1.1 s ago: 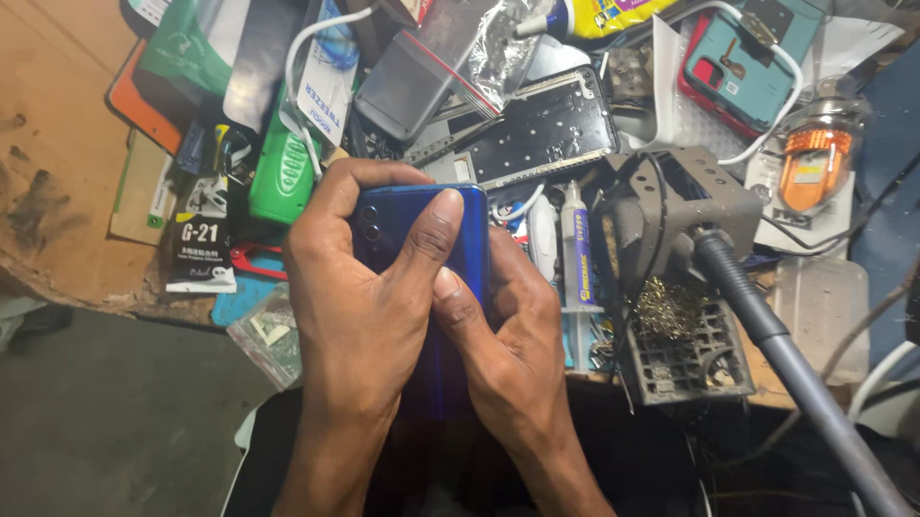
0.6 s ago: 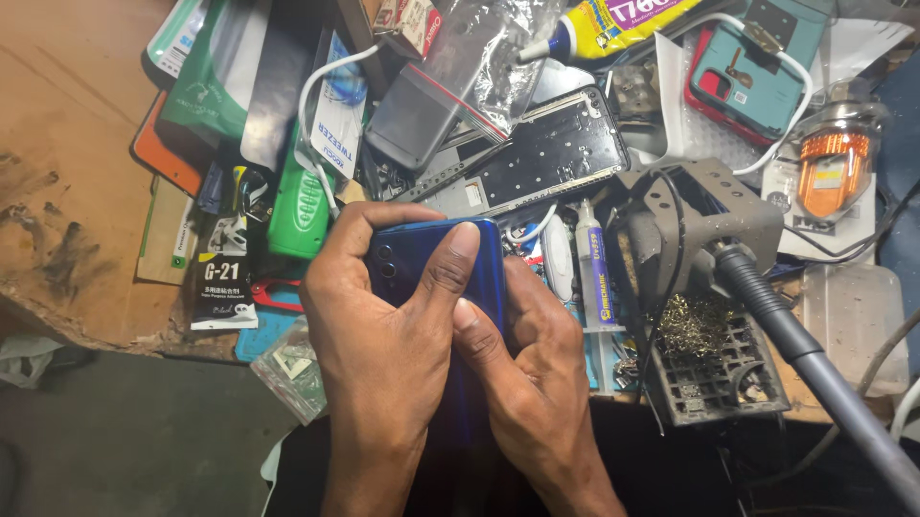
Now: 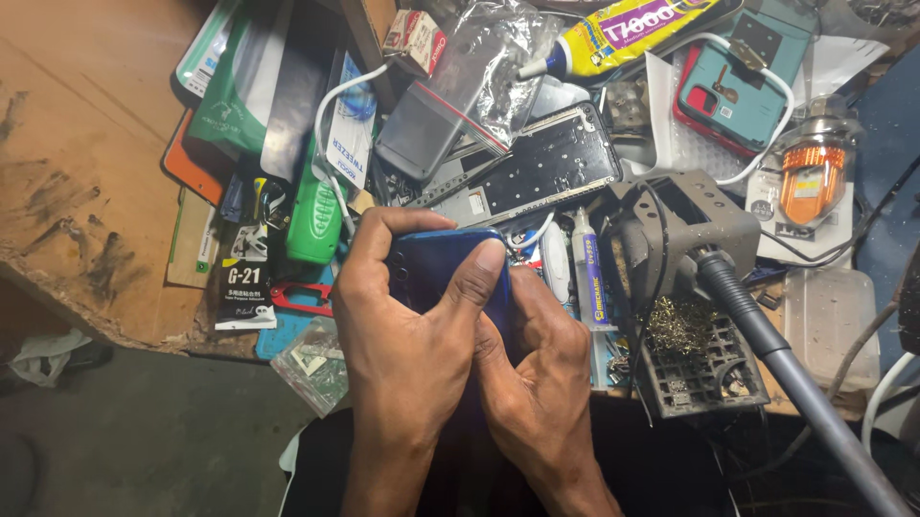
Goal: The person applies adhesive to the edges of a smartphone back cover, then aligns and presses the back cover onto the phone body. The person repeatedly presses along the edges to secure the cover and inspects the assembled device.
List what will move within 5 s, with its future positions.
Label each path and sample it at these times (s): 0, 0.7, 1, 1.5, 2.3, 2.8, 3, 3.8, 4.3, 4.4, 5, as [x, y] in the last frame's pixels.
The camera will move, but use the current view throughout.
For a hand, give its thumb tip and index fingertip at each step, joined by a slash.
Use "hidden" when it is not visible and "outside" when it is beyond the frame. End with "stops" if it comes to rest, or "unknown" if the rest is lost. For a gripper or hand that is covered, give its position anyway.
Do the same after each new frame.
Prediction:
blue smartphone: [457, 342] [456, 336] [445, 334] [426, 320] [431, 289] [444, 294] [445, 297] [433, 284] [423, 287] [422, 288] [416, 286]
left hand: [497, 250]/[444, 239] [488, 242]/[441, 229] [465, 236]/[417, 232] [415, 223]/[374, 224] [458, 227]/[386, 187] [446, 241]/[393, 233] [444, 244]/[391, 240] [398, 227]/[361, 224] [378, 227]/[343, 229] [375, 227]/[344, 229] [343, 230]/[318, 229]
right hand: [470, 313]/[471, 283] [481, 299]/[465, 281] [468, 301]/[450, 286] [469, 301]/[443, 304] [481, 299]/[469, 315] [478, 297]/[479, 310] [475, 294]/[480, 315] [478, 290]/[496, 272] [482, 296]/[474, 291] [480, 297]/[475, 289] [519, 291]/[481, 280]

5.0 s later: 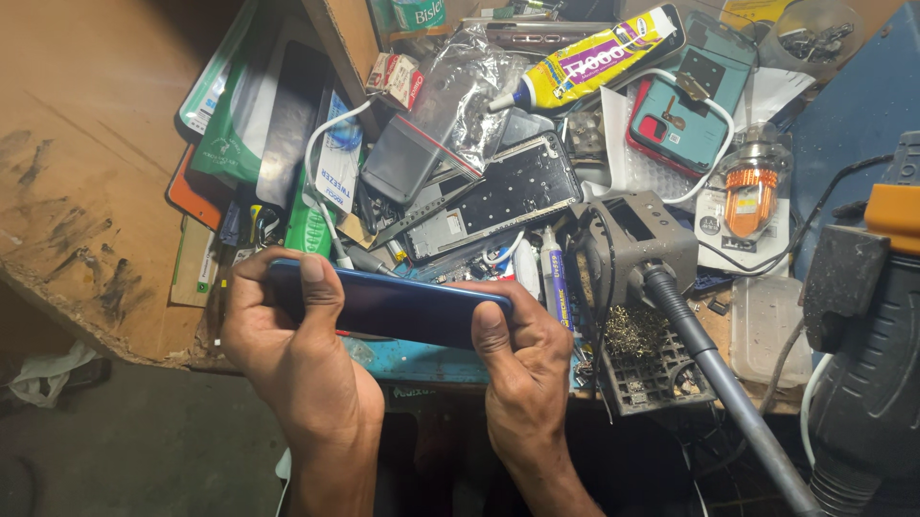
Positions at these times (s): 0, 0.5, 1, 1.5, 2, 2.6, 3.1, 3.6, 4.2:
blue smartphone: [391, 304] [396, 297] [410, 312] [423, 320] [424, 330] [373, 311] [334, 289] [336, 315] [343, 284]
left hand: [325, 256]/[302, 256] [316, 250]/[306, 249] [470, 279]/[438, 280] [473, 291]/[441, 276] [412, 263]/[404, 280] [326, 250]/[328, 280] [284, 265]/[302, 266] [246, 286]/[332, 229] [256, 248]/[237, 218]
right hand: [481, 306]/[451, 297] [504, 304]/[468, 303] [512, 299]/[478, 290] [518, 300]/[477, 288] [473, 306]/[447, 319] [422, 322]/[406, 309] [466, 304]/[396, 314] [418, 330]/[425, 277] [449, 312]/[456, 272]

